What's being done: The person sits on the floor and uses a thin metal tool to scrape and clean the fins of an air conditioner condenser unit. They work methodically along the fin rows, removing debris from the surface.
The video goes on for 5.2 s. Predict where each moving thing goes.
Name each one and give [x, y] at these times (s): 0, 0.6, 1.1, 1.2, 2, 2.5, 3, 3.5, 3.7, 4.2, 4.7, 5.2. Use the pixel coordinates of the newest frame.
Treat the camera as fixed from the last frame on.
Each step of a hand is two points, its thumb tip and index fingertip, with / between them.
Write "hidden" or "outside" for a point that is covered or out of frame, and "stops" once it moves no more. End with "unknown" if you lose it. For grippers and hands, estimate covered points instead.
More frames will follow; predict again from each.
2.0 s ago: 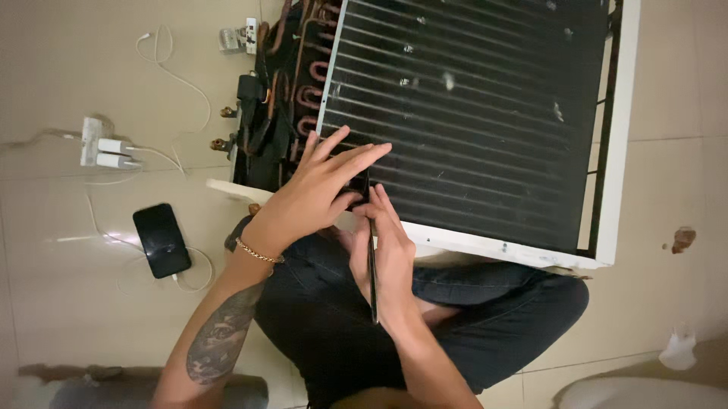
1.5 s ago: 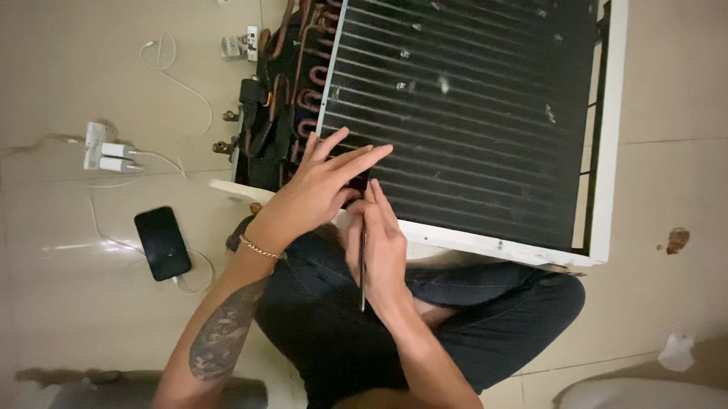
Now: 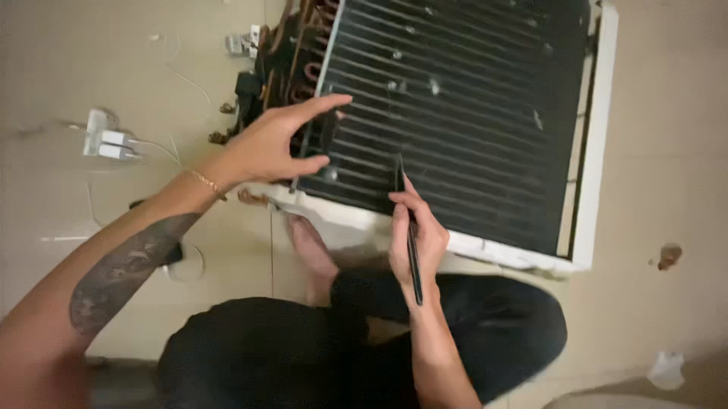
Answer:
thin black metal tool: [409, 232] [398, 240] [399, 249] [394, 252] [354, 256] [348, 253] [338, 249] [345, 253] [356, 259] [355, 255] [348, 257] [349, 257]
small black block: [318, 135] [330, 167] [326, 167] [330, 167] [329, 175] [332, 180] [331, 182] [333, 182] [333, 182] [330, 183] [331, 185] [319, 185]
left hand: [328, 157]/[349, 96] [341, 191]/[353, 141] [336, 191]/[349, 144] [339, 193]/[351, 143] [339, 197]/[359, 139] [334, 195]/[355, 140] [327, 192]/[356, 149] [336, 194]/[360, 152] [338, 201]/[358, 150] [341, 199]/[360, 151] [335, 198]/[361, 155] [335, 205]/[353, 148]
right hand: [401, 208]/[387, 201] [391, 214]/[379, 211] [392, 224]/[377, 220] [385, 229]/[372, 226] [346, 233]/[345, 209] [343, 226]/[341, 203] [335, 225]/[335, 219] [343, 239]/[339, 238] [348, 233]/[339, 230] [348, 232]/[336, 219] [337, 235]/[329, 229] [342, 232]/[330, 224]

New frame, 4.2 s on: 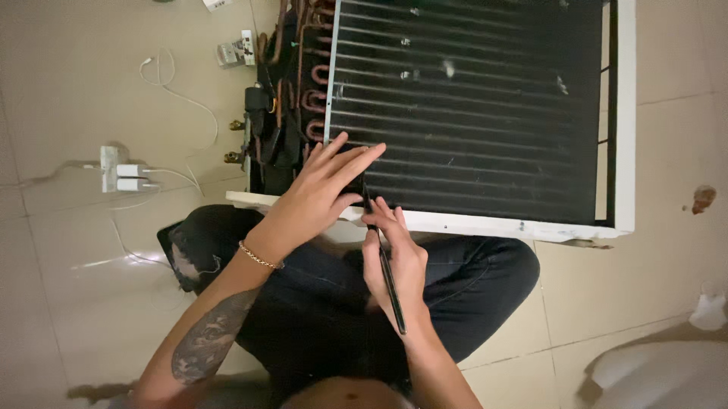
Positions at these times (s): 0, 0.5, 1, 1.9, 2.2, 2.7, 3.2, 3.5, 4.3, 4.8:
small black block: [354, 181] [355, 183] [344, 183] [349, 177] [354, 177] [354, 177] [345, 175] [347, 176] [348, 166] [347, 167]
left hand: [364, 196]/[384, 147] [358, 195]/[385, 151] [359, 203]/[377, 145] [357, 192]/[377, 143] [359, 188]/[380, 145] [359, 192]/[381, 145] [359, 194]/[371, 132] [357, 194]/[373, 137] [356, 182]/[365, 136] [354, 184]/[364, 140]
right hand: [374, 229]/[361, 216] [362, 232]/[355, 226] stops

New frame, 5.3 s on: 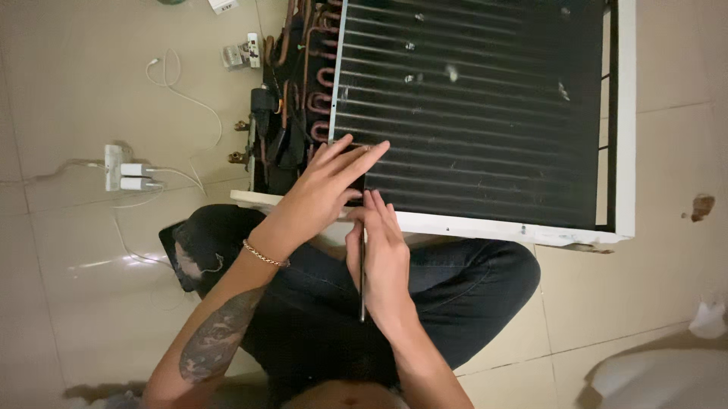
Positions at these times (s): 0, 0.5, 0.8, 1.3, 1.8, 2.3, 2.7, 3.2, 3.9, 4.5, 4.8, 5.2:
thin black metal tool: [363, 248] [365, 243] [375, 253] [380, 254] [378, 252] [375, 252] [361, 246] [361, 242] [374, 253] [374, 254] [373, 253] [359, 246]
left hand: [363, 192]/[384, 148] [363, 192]/[387, 151] [362, 192]/[387, 149] [362, 192]/[379, 147] [358, 189]/[371, 150] [360, 192]/[370, 162] [358, 194]/[383, 153] [357, 194]/[385, 157] [358, 190]/[377, 146] [355, 182]/[370, 145] [357, 186]/[373, 149] [355, 194]/[381, 157]
right hand: [357, 227]/[350, 218] [362, 222]/[357, 217] [366, 232]/[355, 229] [373, 225]/[359, 219] [369, 225]/[358, 220] [367, 225]/[356, 217] [358, 223]/[351, 212] [363, 225]/[357, 217] [366, 226]/[359, 223] [368, 225]/[358, 223] [368, 225]/[358, 224] [356, 225]/[349, 218]

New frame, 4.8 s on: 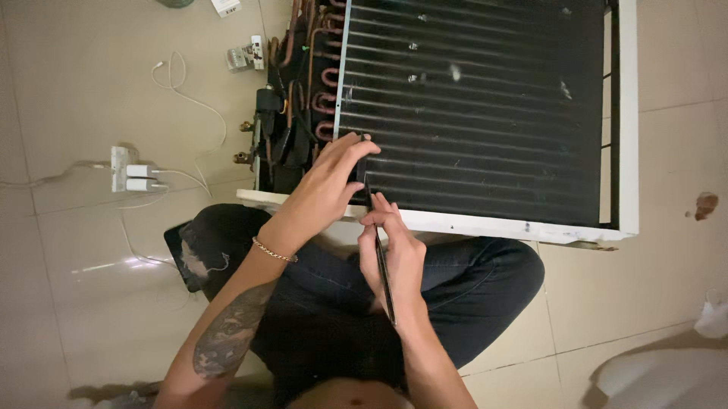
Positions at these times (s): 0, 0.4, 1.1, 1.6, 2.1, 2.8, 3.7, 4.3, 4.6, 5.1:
thin black metal tool: [379, 250] [365, 243] [376, 251] stops
right hand: [374, 223]/[364, 221] [361, 222]/[355, 215] [366, 219]/[362, 213] [368, 221]/[358, 216] [367, 218]/[358, 212] [366, 223]/[358, 217] [368, 222]/[358, 217] [366, 225]/[356, 218] [367, 221]/[357, 212] [366, 219]/[354, 210]

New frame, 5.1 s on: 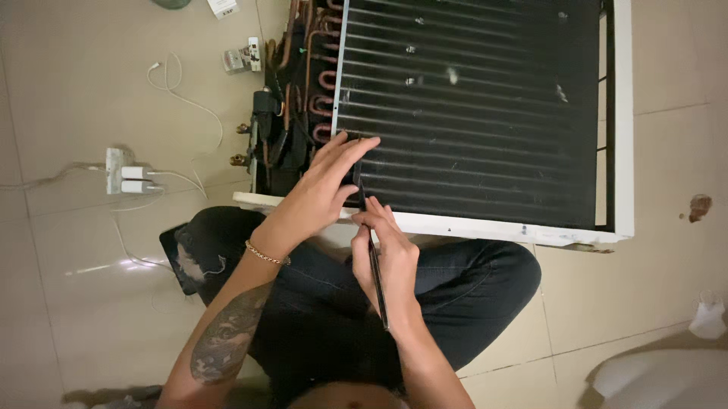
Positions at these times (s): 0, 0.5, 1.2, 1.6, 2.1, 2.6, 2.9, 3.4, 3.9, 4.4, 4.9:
small black block: [350, 173] [352, 171] [356, 181] [355, 183] [350, 178] [348, 185] [353, 185] [355, 186] [345, 187] stops
left hand: [358, 187]/[379, 140] [357, 188]/[374, 144] [358, 194]/[383, 153] [360, 197]/[384, 150] [357, 190]/[378, 140] [359, 198]/[378, 155] [353, 199]/[382, 158] [358, 200]/[388, 156] [359, 201]/[378, 148] stops

